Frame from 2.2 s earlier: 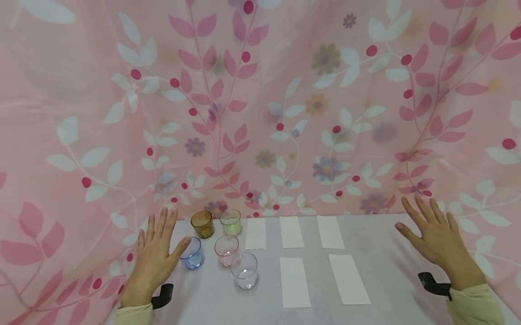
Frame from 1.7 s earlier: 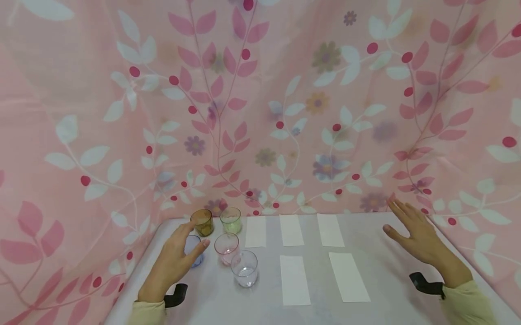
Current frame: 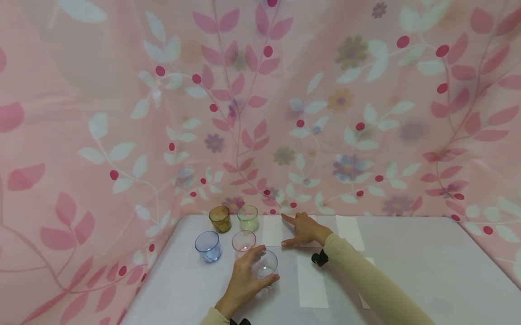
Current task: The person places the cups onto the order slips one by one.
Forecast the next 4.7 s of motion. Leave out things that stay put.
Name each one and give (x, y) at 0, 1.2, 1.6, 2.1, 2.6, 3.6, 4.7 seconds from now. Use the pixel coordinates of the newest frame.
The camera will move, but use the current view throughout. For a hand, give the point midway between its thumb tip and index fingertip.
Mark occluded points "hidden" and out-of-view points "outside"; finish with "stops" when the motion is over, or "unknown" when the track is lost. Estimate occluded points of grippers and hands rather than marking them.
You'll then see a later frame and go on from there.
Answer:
clear glass cup: (266, 265) (265, 265) (265, 266) (266, 267) (273, 267) (259, 223) (271, 206)
left hand: (271, 264) (272, 265) (273, 266) (272, 268) (278, 267) (258, 218) (267, 203)

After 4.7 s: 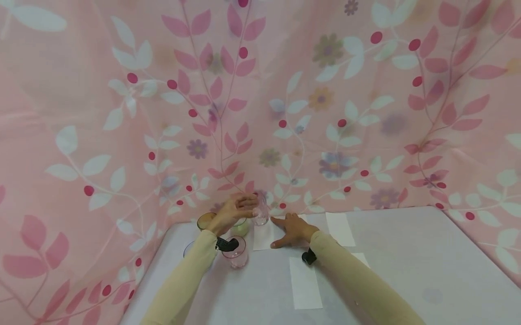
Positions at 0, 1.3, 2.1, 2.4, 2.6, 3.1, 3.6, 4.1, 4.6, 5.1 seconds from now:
clear glass cup: (259, 209) (263, 220) stops
left hand: (255, 206) (263, 217) (262, 218) (260, 218) (261, 218) (260, 215) (254, 214) (243, 232) (237, 240) (235, 249)

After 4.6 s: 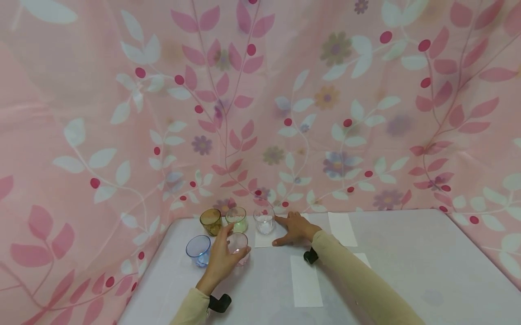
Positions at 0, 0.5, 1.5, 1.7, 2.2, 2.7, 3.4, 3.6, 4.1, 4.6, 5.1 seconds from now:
pink glass cup: (239, 247) (236, 249) (238, 249) (238, 249) (239, 249) (239, 250) (243, 249) (247, 247) (257, 233) (277, 216) (290, 211)
left hand: (239, 237) (237, 246) (236, 247) (236, 247) (236, 247) (236, 247) (241, 247) (245, 245) (255, 231) (274, 214) (289, 209)
right hand: (272, 232) (272, 233) (296, 223) (306, 225) (309, 230) stops

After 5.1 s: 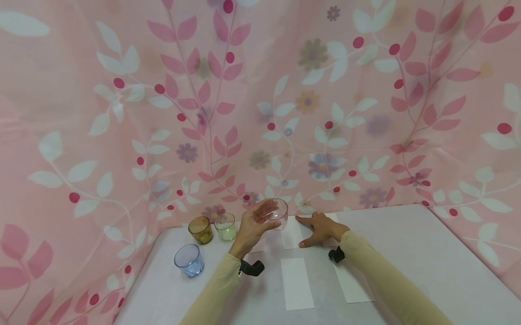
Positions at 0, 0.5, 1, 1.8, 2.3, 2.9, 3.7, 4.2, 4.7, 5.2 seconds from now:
pink glass cup: (276, 214) (286, 214) (289, 217) (290, 221) stops
left hand: (275, 211) (285, 210) (289, 212) (290, 216) (290, 217) (290, 219) (284, 207) (249, 205) (210, 225) (191, 240)

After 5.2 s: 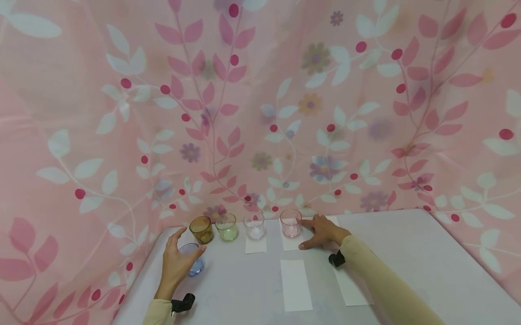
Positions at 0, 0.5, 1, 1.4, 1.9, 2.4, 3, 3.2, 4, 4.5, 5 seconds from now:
left hand: (192, 238) (193, 248) (192, 255) (193, 254) (193, 254) (192, 253) (192, 253) (192, 253) (191, 253) (190, 253) (187, 250)
right hand: (299, 236) (299, 236) (299, 235) (299, 236) (299, 236) (299, 237) (312, 228) (324, 228) (337, 234) stops

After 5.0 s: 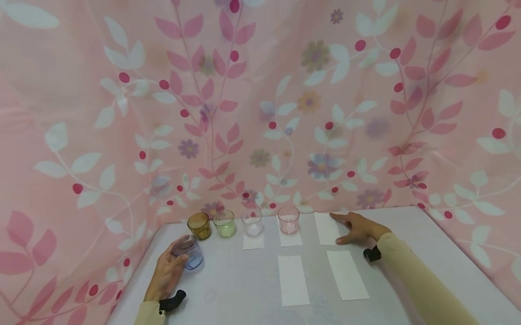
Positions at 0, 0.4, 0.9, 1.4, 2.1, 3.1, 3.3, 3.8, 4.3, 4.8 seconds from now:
blue glass cup: (189, 252) (198, 243) (235, 226) (273, 213) (316, 216) (327, 222) stops
left hand: (185, 247) (195, 239) (234, 224) (275, 213) (318, 213) (330, 218) stops

